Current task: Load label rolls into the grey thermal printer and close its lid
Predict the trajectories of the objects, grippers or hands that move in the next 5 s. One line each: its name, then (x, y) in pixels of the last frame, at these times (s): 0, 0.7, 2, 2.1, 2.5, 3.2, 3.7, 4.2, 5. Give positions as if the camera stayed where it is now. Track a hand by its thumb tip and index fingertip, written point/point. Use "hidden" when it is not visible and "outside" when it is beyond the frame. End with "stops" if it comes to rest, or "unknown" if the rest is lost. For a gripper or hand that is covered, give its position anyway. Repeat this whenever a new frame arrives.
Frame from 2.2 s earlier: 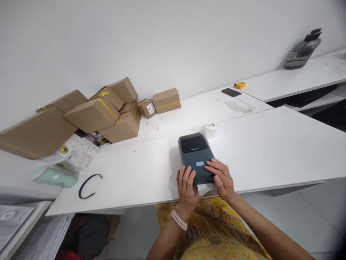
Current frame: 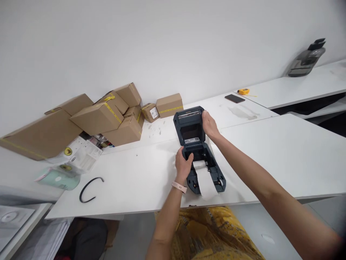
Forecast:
small narrow white label roll: (200, 165) (199, 165) (234, 158) (230, 158) stops
large wide white label roll: (215, 136) (215, 136) (215, 136) (215, 136) (215, 136) (196, 156) (199, 159) stops
left hand: (191, 153)/(184, 147) (190, 154)/(185, 148) (191, 153)/(185, 148) (191, 153)/(186, 147) (191, 153)/(185, 147) (188, 154)/(178, 145) (187, 154)/(179, 145) (187, 153)/(185, 147) (206, 191)/(213, 193)
right hand: (204, 110)/(197, 115) (197, 161)/(196, 165) (233, 160)/(234, 155) (235, 153)/(235, 146) (215, 138)/(217, 130) (206, 165)/(191, 154) (204, 166)/(193, 158) (197, 167)/(191, 156) (198, 108)/(190, 113)

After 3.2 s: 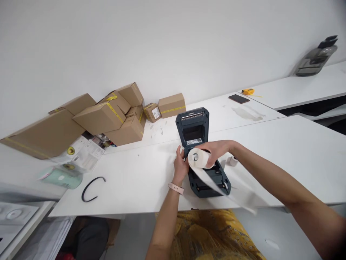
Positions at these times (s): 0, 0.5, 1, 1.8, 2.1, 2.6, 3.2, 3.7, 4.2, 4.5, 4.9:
grey thermal label printer: (200, 152) (199, 151) (199, 150) (202, 157) (204, 163) (204, 168) stops
left hand: (190, 156)/(180, 146) (189, 156)/(181, 146) (190, 155)/(187, 149) (209, 195)/(217, 197) (211, 202)/(220, 203) (210, 204)/(203, 187) (209, 198)/(203, 183) (204, 207)/(212, 222) (216, 203)/(210, 214) (215, 203)/(210, 213) (200, 200)/(204, 214)
right hand: (209, 168)/(194, 156) (207, 169)/(196, 160) (200, 170)/(193, 157) (202, 109)/(194, 114) (223, 161)/(208, 152) (227, 194)/(215, 180) (230, 192)/(216, 180) (232, 190)/(216, 179) (231, 190)/(216, 178) (231, 189)/(216, 178) (225, 188)/(212, 177)

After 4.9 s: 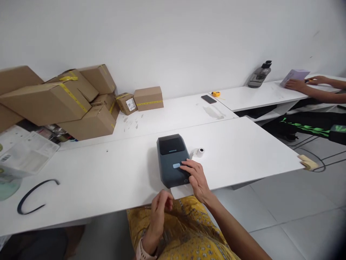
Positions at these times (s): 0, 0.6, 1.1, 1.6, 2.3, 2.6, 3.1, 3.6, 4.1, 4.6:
grey thermal label printer: (174, 160) (173, 161) (175, 160) (174, 157) (174, 149) stops
large wide white label roll: (172, 155) (172, 155) (172, 155) (172, 155) (172, 155) (171, 156) (170, 156) (201, 125) (197, 135) (194, 137)
left hand: (168, 191)/(171, 203) (157, 185)/(162, 191) (156, 177)/(157, 166) (148, 164)/(151, 152) (162, 152)/(159, 147) stops
right hand: (190, 177)/(180, 168) (181, 176)/(176, 167) (196, 174)/(193, 159) (194, 161)/(189, 142) (176, 113)/(183, 101) (171, 154)/(168, 147) (173, 163)/(164, 152) (197, 128)/(200, 117) (200, 135)/(202, 130) (195, 155)/(196, 151)

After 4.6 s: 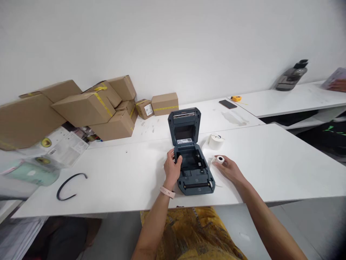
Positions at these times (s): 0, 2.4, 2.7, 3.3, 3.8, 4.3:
grey thermal label printer: (190, 153) (190, 152) (189, 152) (191, 155) (189, 165) (196, 168)
small narrow white label roll: (219, 161) (192, 166) (190, 166) (192, 169) stops
left hand: (180, 156)/(175, 150) (199, 185)/(202, 189) (199, 186)/(201, 190) (199, 191)/(203, 194) (196, 200)/(203, 201) (199, 200)/(191, 185)
right hand: (214, 163)/(215, 158) (188, 167)/(185, 162) (185, 164)/(183, 159) (201, 109)/(190, 111) (212, 185)/(203, 177) (213, 190)/(203, 179)

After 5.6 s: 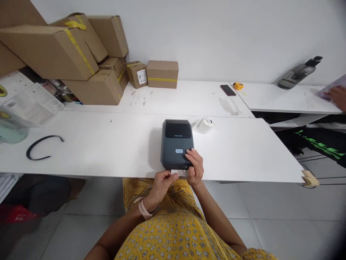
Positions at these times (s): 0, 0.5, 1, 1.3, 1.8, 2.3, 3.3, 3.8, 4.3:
grey thermal label printer: (177, 145) (178, 145) (177, 144) (177, 144) (181, 141) (178, 131) (179, 130) (181, 131) (177, 131)
small narrow white label roll: (178, 147) (178, 147) (178, 147) (178, 147) (178, 147) (178, 147) (177, 144) (217, 140) (214, 143)
left hand: (179, 174)/(176, 182) (180, 174)/(177, 182) (148, 158)/(155, 165) (154, 155)/(160, 152) (158, 154)/(160, 142) (167, 135)/(162, 127) (166, 133)/(161, 122) stops
right hand: (191, 167)/(186, 155) (191, 168)/(186, 155) (185, 159)/(178, 151) (182, 158)/(177, 151) (198, 160)/(197, 143) (195, 108)/(196, 96) (170, 146)/(169, 140) (213, 141)/(212, 137) (211, 126)/(215, 119)

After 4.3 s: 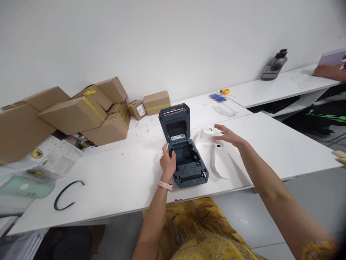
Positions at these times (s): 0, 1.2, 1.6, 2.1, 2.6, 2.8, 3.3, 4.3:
grey thermal label printer: (183, 148) (184, 146) (183, 147) (184, 145) (188, 154) (186, 160) (186, 162) (189, 159)
large wide white label roll: (209, 135) (186, 156) (185, 154) (185, 154) hidden hidden hidden hidden
left hand: (173, 151)/(168, 144) (173, 152)/(175, 149) (173, 152)/(175, 148) (196, 184)/(197, 179) (195, 192)/(201, 193) (195, 194)/(201, 193) (188, 190)/(185, 176) (188, 195)/(192, 205)
right hand: (212, 134)/(214, 127) (180, 166)/(175, 154) (179, 141)/(178, 139) (186, 106)/(180, 104) (200, 153)/(191, 143) (205, 175)/(197, 164) (207, 180)/(199, 170) (210, 180)/(202, 164)

